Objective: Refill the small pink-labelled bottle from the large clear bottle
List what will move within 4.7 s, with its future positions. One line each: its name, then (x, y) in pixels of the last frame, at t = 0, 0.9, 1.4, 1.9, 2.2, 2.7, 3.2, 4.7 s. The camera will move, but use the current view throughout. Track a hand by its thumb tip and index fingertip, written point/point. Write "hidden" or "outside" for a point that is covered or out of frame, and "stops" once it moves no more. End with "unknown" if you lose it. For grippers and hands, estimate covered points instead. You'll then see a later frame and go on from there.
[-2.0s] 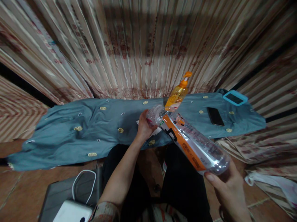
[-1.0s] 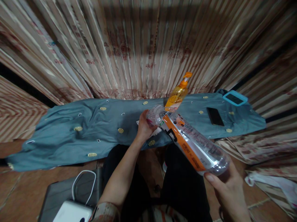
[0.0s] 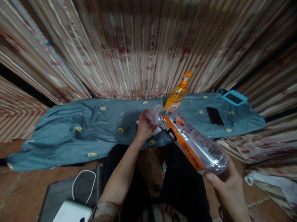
large clear bottle with orange label: (195, 142) (195, 143) (195, 143) (195, 143) (195, 143) (195, 143) (195, 145) (188, 145)
right hand: (198, 166)/(210, 149) (198, 165)/(209, 148) (197, 166)/(209, 149) (197, 166)/(208, 149) (197, 166)/(209, 149) (198, 167)/(208, 149) (204, 172)/(206, 150) (192, 171)/(203, 150)

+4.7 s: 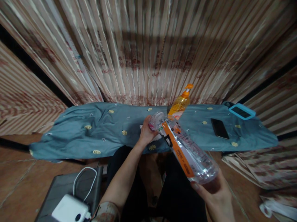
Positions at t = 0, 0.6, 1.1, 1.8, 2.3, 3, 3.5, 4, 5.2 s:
right hand: (189, 178)/(203, 159) (190, 174)/(206, 153) (189, 176)/(205, 155) stops

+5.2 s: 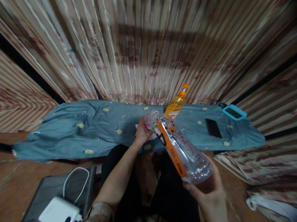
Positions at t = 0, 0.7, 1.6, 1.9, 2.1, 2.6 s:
large clear bottle with orange label: (183, 152) (183, 152) (182, 152) (181, 153) (180, 152) (177, 149)
right hand: (182, 177)/(199, 157) (182, 178)/(200, 159) (181, 177)/(198, 157) (179, 175)/(197, 158) (179, 175)/(195, 157) (178, 175)/(192, 154)

